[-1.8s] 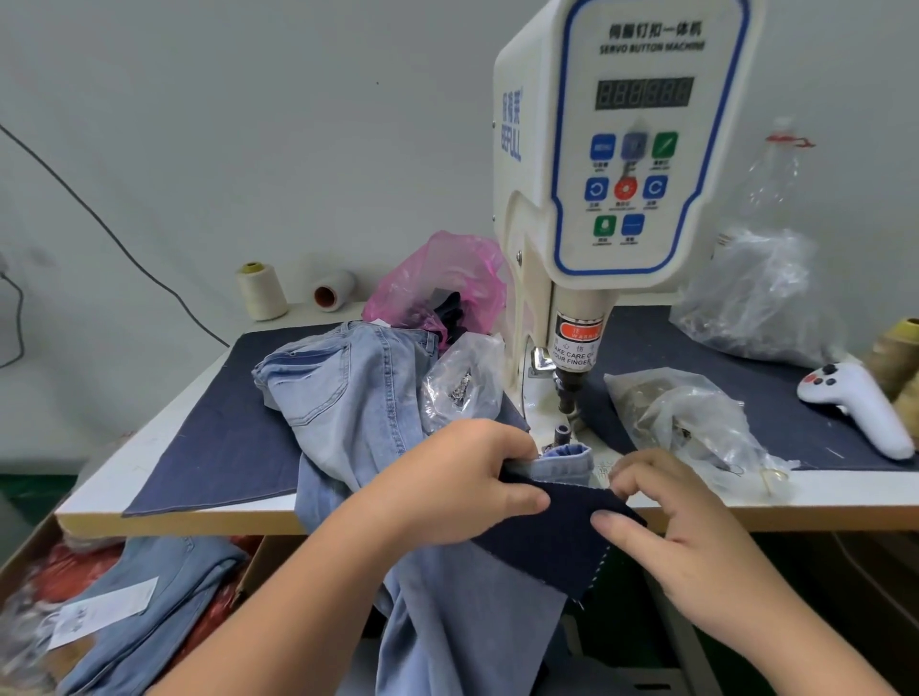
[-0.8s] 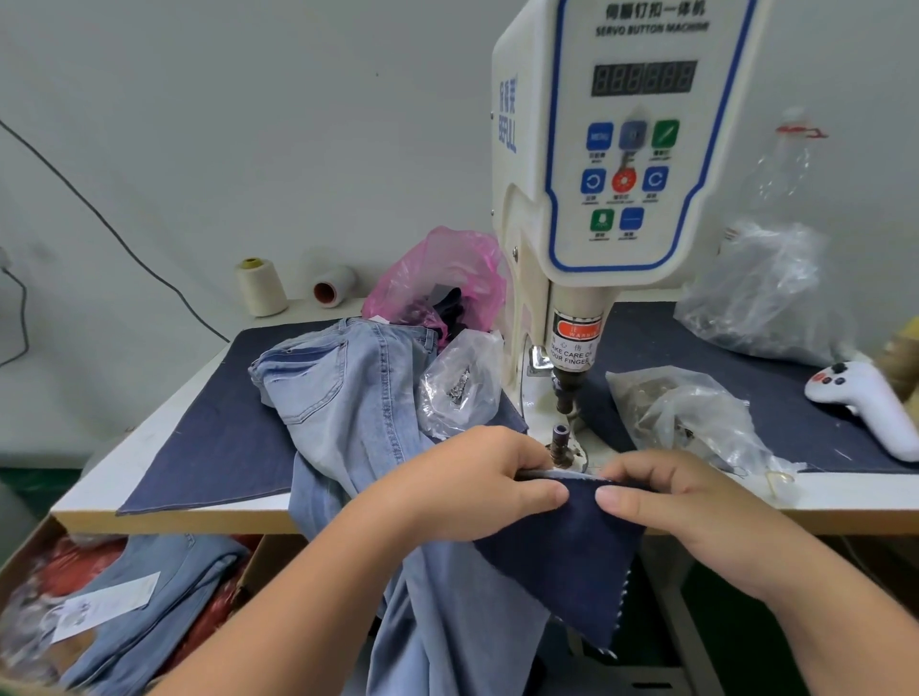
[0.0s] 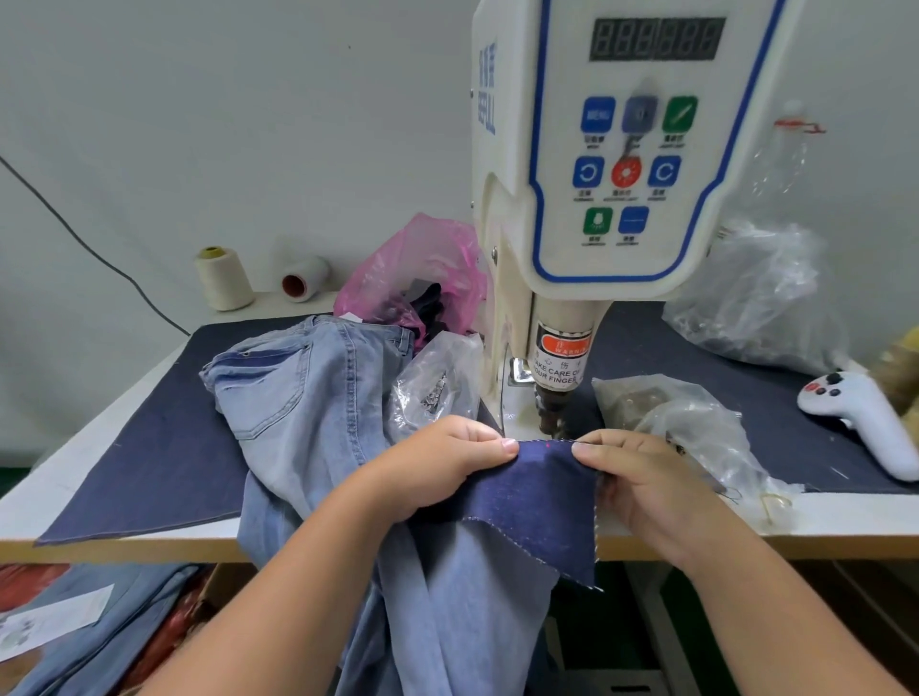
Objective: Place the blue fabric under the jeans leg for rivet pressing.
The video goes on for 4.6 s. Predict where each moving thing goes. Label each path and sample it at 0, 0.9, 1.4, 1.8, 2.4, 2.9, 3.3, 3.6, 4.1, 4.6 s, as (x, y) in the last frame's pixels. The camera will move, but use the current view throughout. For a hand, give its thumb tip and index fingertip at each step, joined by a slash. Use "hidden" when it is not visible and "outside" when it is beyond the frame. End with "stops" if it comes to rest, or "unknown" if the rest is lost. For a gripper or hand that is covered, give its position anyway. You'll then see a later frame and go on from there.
left hand: (526, 447)/(503, 477) (510, 453)/(500, 474) (513, 456)/(500, 473) (515, 456)/(502, 474) (513, 454)/(509, 473) (513, 453)/(511, 473) (511, 454)/(505, 470) (508, 456)/(501, 470) stops

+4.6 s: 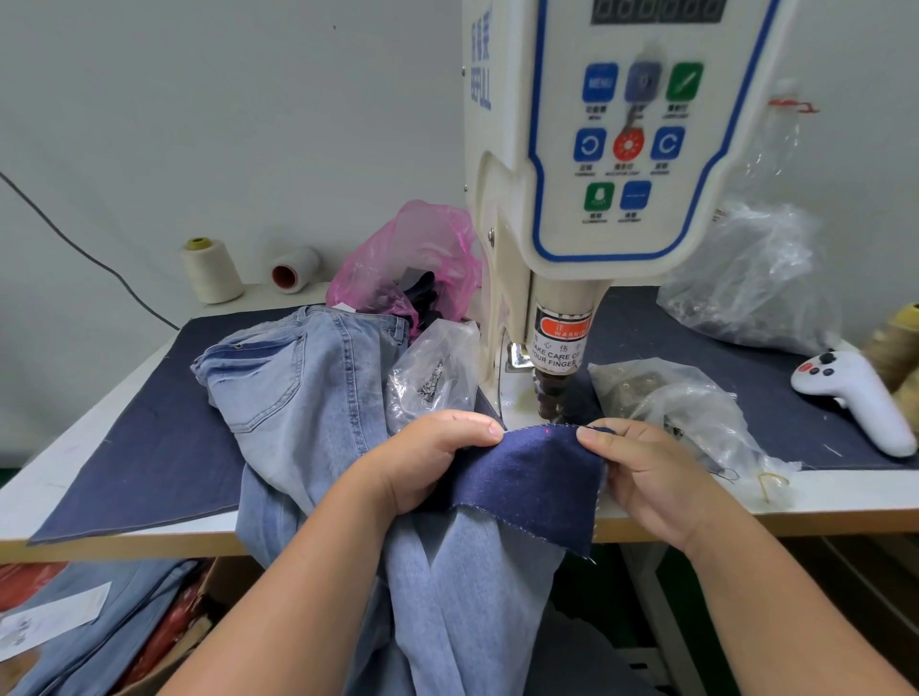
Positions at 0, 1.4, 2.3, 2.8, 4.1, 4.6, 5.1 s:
light blue jeans: (355, 451) (334, 495) (352, 470) stops
dark blue fabric scrap: (534, 481) (549, 645) hidden hidden hidden hidden hidden
left hand: (501, 440)/(501, 454) (556, 588)/(523, 587) (432, 380)/(432, 382) (417, 392)/(429, 394) (542, 432)/(541, 393) (520, 434)/(524, 400) (486, 421)/(494, 410)
right hand: (572, 435)/(564, 445) (620, 603)/(612, 600) (606, 520)/(606, 532) (671, 444)/(653, 448) (674, 431)/(667, 454) (675, 441)/(665, 450) (678, 449)/(674, 468)

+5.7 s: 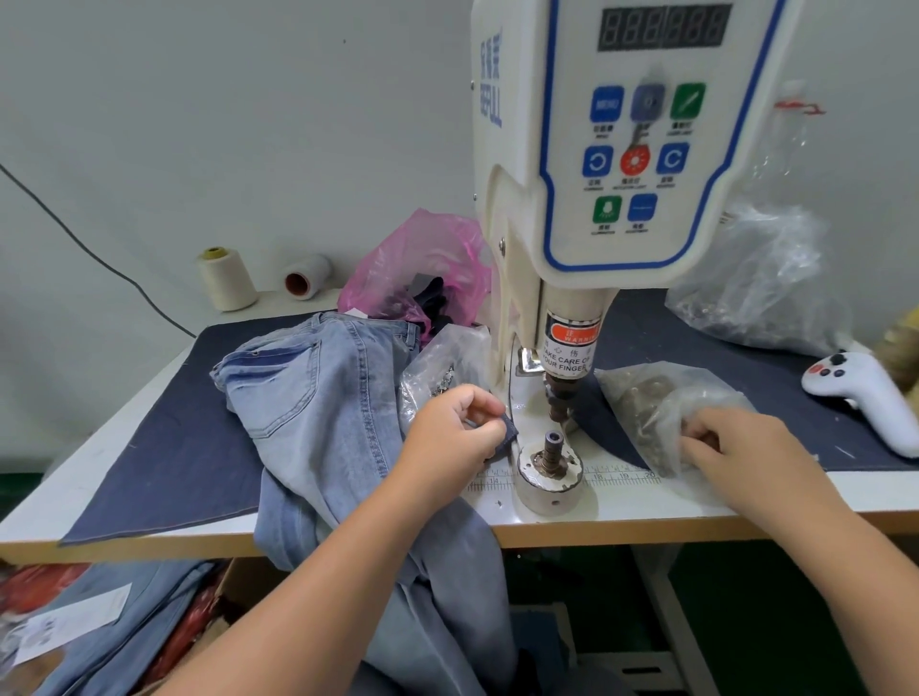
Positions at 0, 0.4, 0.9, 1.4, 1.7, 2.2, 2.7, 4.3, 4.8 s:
light blue jeans: (366, 471) (366, 471) (366, 471) (366, 471) (366, 471) (366, 471) (366, 471) (353, 465) (444, 472)
left hand: (494, 425)/(505, 414) (558, 440)/(567, 443) (559, 449)/(568, 460) (540, 429)/(551, 440) (529, 436)/(542, 445) (514, 439)/(526, 443) (503, 435)/(515, 440) (253, 338)/(230, 329) (442, 449)/(473, 388)
right hand: (689, 443)/(692, 463) (614, 420)/(625, 453) (560, 440)/(563, 474) (554, 430)/(563, 444) (557, 431)/(566, 442) (560, 425)/(563, 430) (553, 428)/(556, 434) (535, 499)/(525, 489) (371, 620)/(441, 439)

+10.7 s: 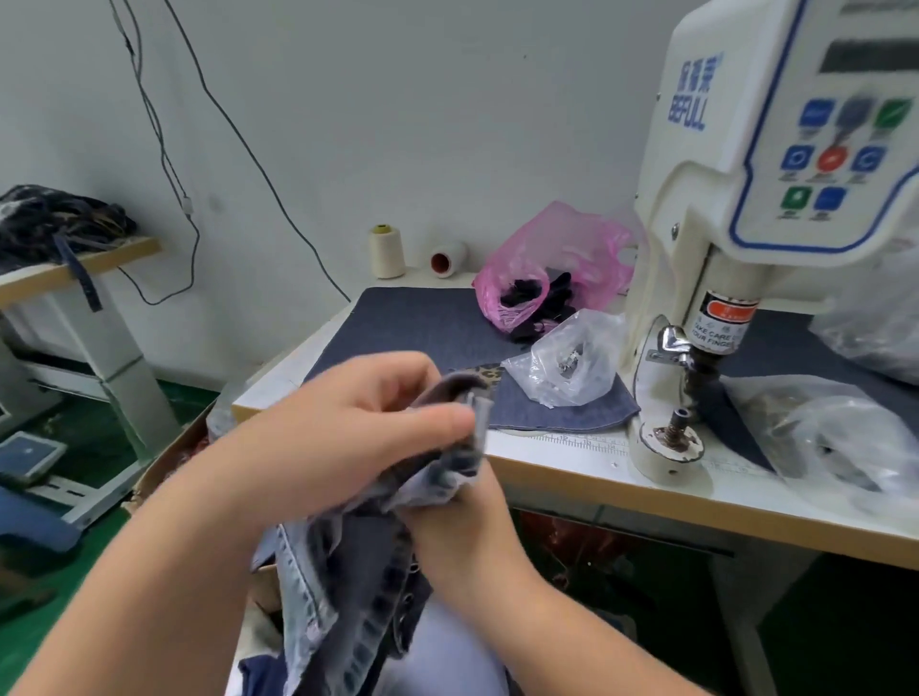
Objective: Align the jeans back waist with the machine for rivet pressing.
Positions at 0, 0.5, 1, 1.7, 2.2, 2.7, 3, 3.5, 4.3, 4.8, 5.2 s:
grey-blue denim garment with stitched pocket: (366, 560) (552, 470) (622, 476) (733, 486) (718, 500) (707, 511) (660, 538) (753, 544) (756, 540) (791, 552) (817, 580)
left hand: (491, 425)/(439, 429) (495, 423)/(510, 418) unknown
right hand: (374, 498)/(374, 476) (611, 401)/(599, 353) unknown

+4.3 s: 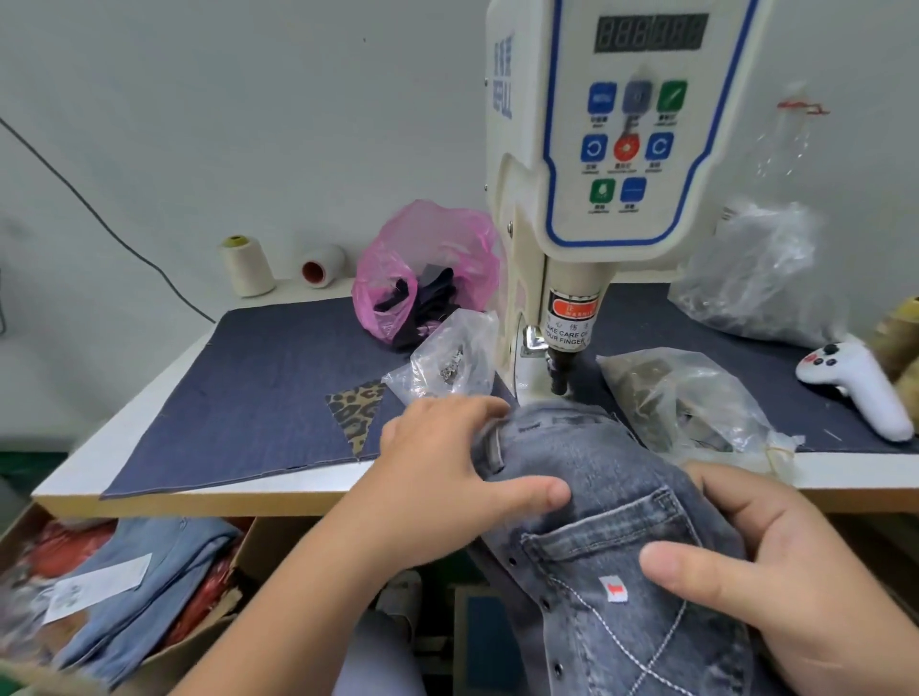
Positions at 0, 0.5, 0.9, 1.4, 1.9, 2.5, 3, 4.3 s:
grey-blue denim garment with stitched pocket: (610, 567) (646, 568) (661, 618) (598, 523) (586, 501) (586, 503) stops
left hand: (576, 500)/(524, 395) (649, 580)/(602, 556) (665, 583)/(652, 588) (547, 421)/(515, 438) (533, 410)/(511, 435) (535, 413)/(521, 433) (532, 414)/(517, 432) (528, 417)/(515, 428)
right hand: (669, 612)/(626, 535) (685, 567)/(632, 498) (647, 561)/(620, 550) (595, 409)/(603, 425) (586, 412)/(596, 425) (593, 417)/(598, 425) stops

